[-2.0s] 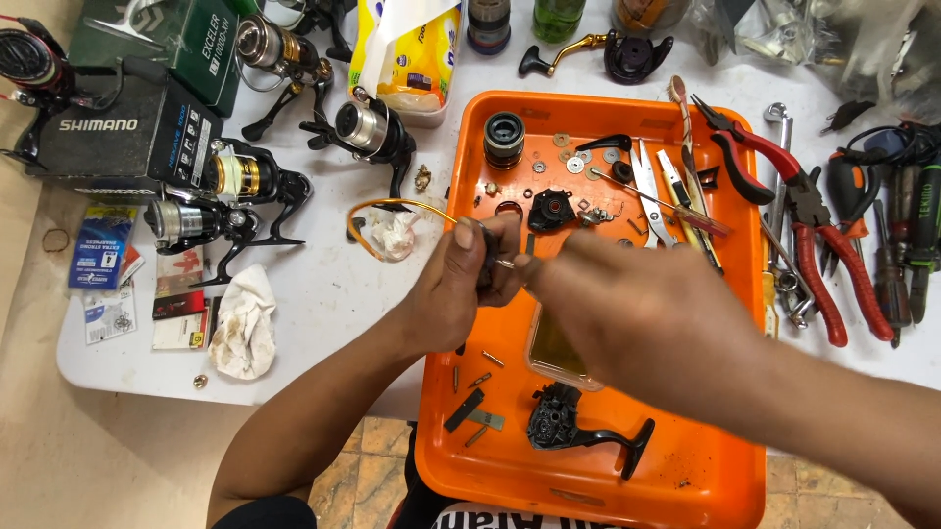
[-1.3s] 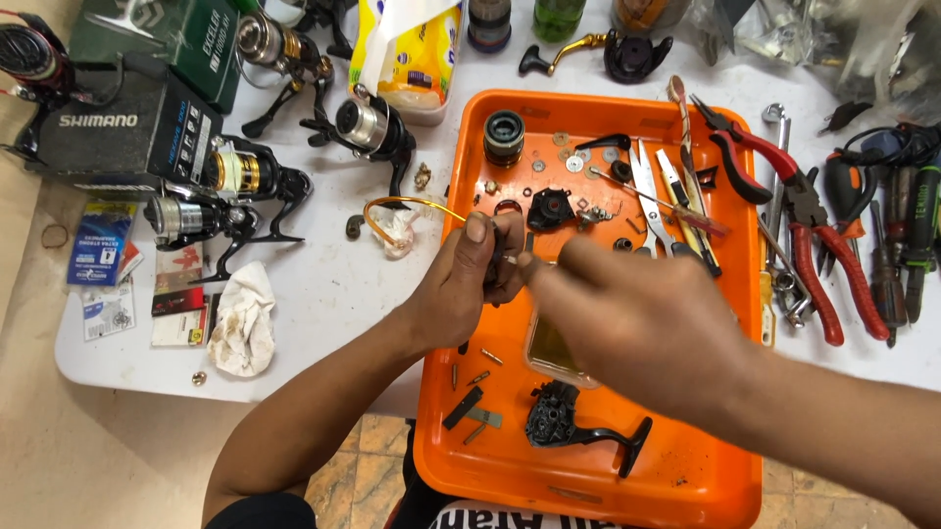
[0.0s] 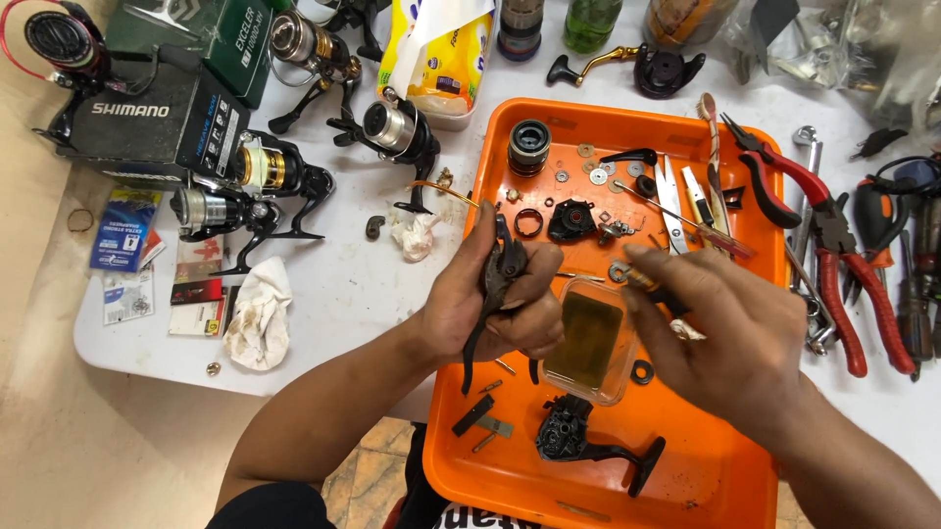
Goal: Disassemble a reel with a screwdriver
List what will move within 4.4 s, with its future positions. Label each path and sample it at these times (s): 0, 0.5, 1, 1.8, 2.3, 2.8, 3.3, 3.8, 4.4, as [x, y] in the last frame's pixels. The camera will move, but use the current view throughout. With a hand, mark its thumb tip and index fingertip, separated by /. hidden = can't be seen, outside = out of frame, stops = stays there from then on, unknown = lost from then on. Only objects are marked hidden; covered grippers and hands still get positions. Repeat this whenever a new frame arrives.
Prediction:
black reel rotor with gold bail wire: [501, 269] [498, 265] [512, 267] [539, 306] [541, 312] [535, 310] [534, 314] [531, 312] [539, 311]
small black and gold screwdriver: [653, 289] [687, 237] [675, 238] [586, 328] [571, 319] [567, 317] stops
left hand: [480, 210]/[512, 303] [476, 208]/[511, 299] [488, 213]/[525, 304] [535, 270]/[550, 344] [539, 264]/[548, 336] [540, 265]/[549, 338] [539, 257]/[556, 332] stops
right hand: [625, 285]/[638, 252] [675, 243]/[682, 213] [666, 245]/[666, 208] [589, 347]/[604, 320] [594, 335]/[584, 319] [586, 325]/[577, 319] [588, 325]/[573, 309] [580, 323]/[569, 307] [581, 316]/[584, 324]

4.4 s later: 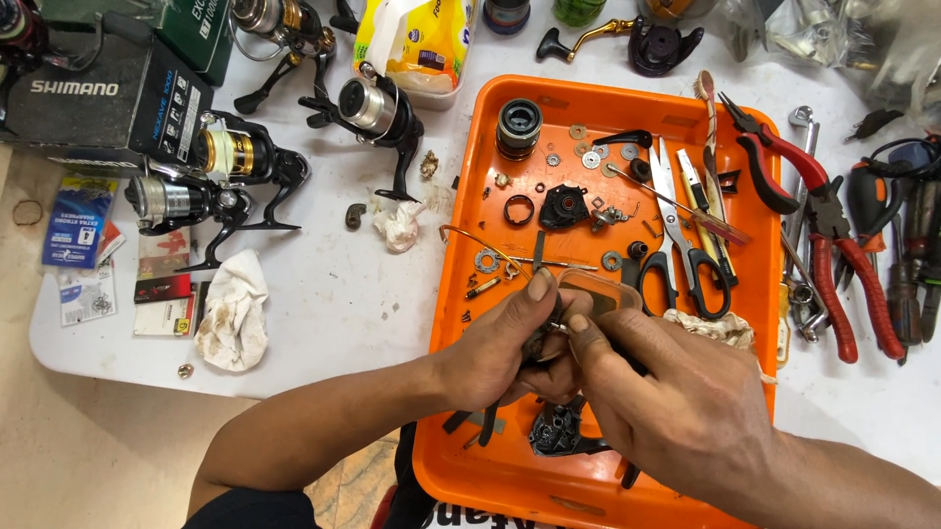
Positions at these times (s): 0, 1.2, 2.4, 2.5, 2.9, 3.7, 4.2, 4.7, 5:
black reel rotor with gold bail wire: [541, 332] [541, 331] [522, 309] [525, 311] [539, 326] [534, 342] [541, 343] stops
small black and gold screwdriver: [573, 331] [571, 326] [584, 323] [583, 322] [607, 332] [575, 331] stops
left hand: [541, 273]/[562, 345] [546, 270]/[569, 337] [513, 246]/[544, 349] [516, 252]/[525, 401] [537, 264]/[556, 357] [545, 274]/[558, 361] [554, 283]/[554, 356] [548, 283]/[557, 359] [556, 289]/[568, 367]
right hand: [587, 338]/[590, 344] [592, 333]/[578, 321] [594, 337]/[586, 311] [593, 336]/[582, 307] [616, 337]/[619, 321] [582, 337]/[602, 330] [589, 340]/[600, 338] stops

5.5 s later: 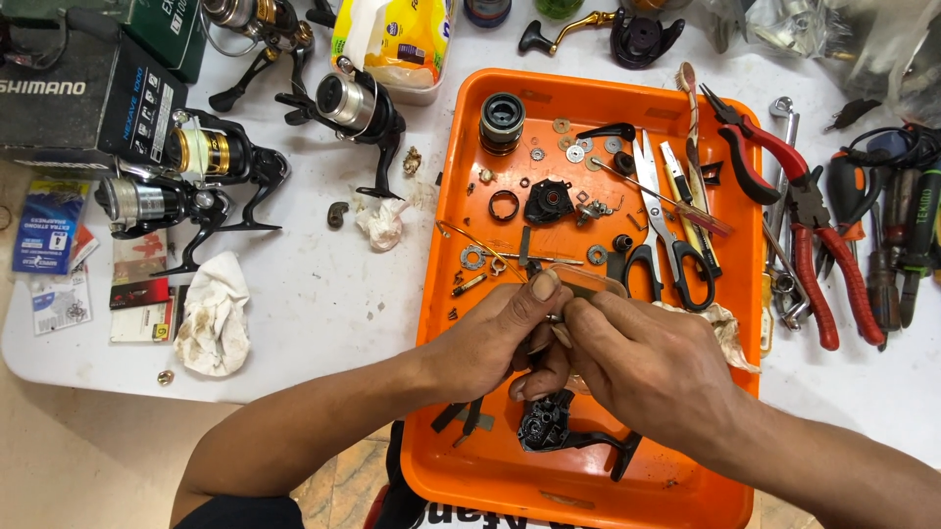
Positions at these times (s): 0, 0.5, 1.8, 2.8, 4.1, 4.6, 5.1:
left hand: [546, 277]/[555, 359] [541, 273]/[554, 351] [539, 272]/[536, 346] [542, 278]/[546, 348] [547, 276]/[555, 360] [540, 267]/[539, 347] [541, 274]/[548, 347]
right hand: [569, 320]/[577, 320] [570, 324]/[581, 328] [568, 337]/[588, 338] [566, 323]/[576, 326] [565, 324]/[587, 335] stops

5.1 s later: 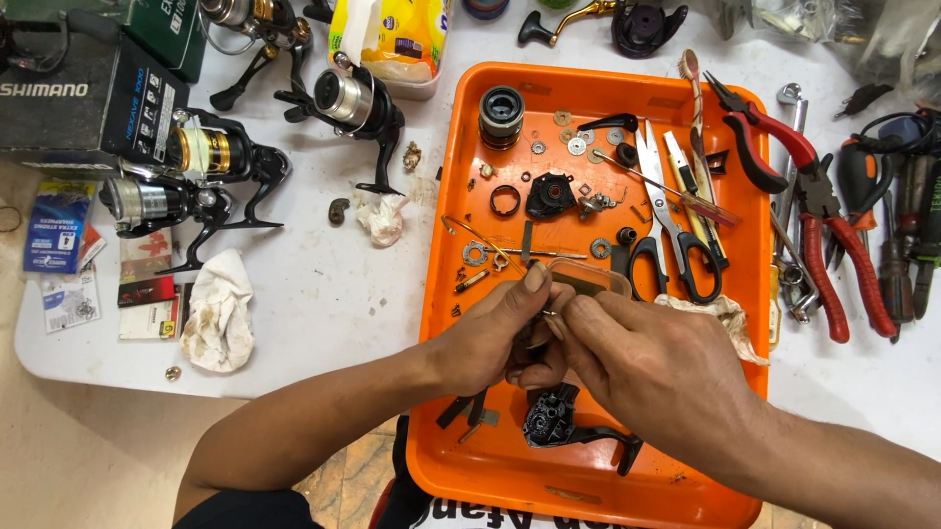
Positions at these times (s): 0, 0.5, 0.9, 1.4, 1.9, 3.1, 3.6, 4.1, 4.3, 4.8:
black reel rotor with gold bail wire: [528, 326] [524, 322] [526, 325] [521, 329] [523, 327] [524, 332] [522, 325] [525, 328] [528, 330] [519, 309]
small black and gold screwdriver: [551, 314] [550, 305] [549, 307] [546, 311] [549, 308] [548, 308] [547, 308] [547, 309] [549, 309] [585, 308]
left hand: [538, 271]/[547, 344] [532, 260]/[549, 342] [534, 265]/[554, 350] [534, 266]/[556, 351] [534, 264]/[545, 357] [535, 265]/[560, 352] [529, 262]/[547, 340] [534, 267]/[541, 337] [541, 269]/[541, 336] [516, 253]/[528, 340]
right hand: [569, 322]/[589, 334] [570, 314]/[590, 326] [567, 314]/[595, 332] [560, 315]/[583, 324] [567, 311]/[593, 332] [565, 314]/[590, 334] [566, 311]/[585, 323] [560, 308]/[583, 326] [559, 309]/[584, 324] [581, 317]/[585, 314]

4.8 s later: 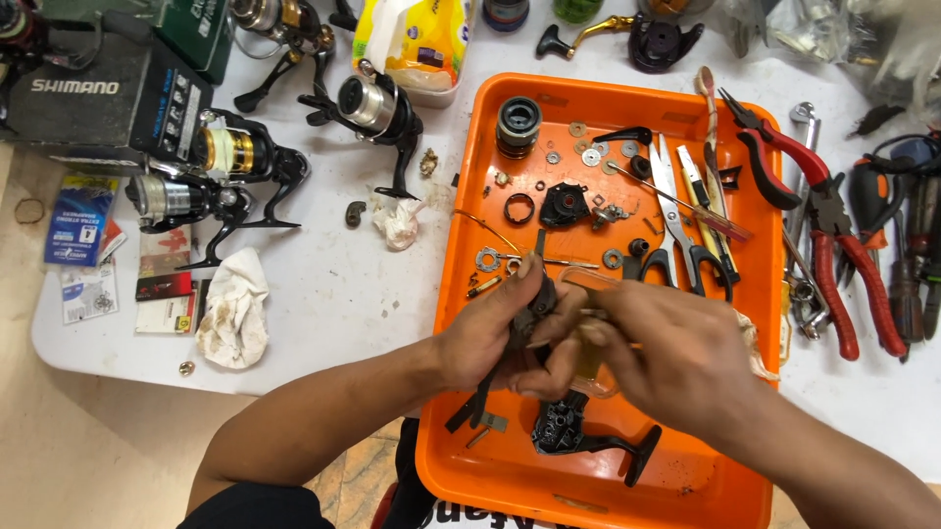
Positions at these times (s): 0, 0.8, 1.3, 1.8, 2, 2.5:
black reel rotor with gold bail wire: [531, 312] [545, 306] [527, 297] [523, 289] [525, 292] [522, 285]
small black and gold screwdriver: [593, 313] [753, 250] [730, 252] [710, 254] [696, 242] hidden
left hand: [529, 256]/[538, 342] [538, 264]/[541, 348] [524, 241]/[537, 327] [519, 235]/[533, 322] [522, 235]/[535, 320] [512, 235]/[532, 320]
right hand: [589, 322]/[593, 320] [750, 258]/[749, 245] [739, 247]/[734, 262] [735, 246]/[721, 252] [716, 255]/[701, 247] [706, 268]/[712, 259]

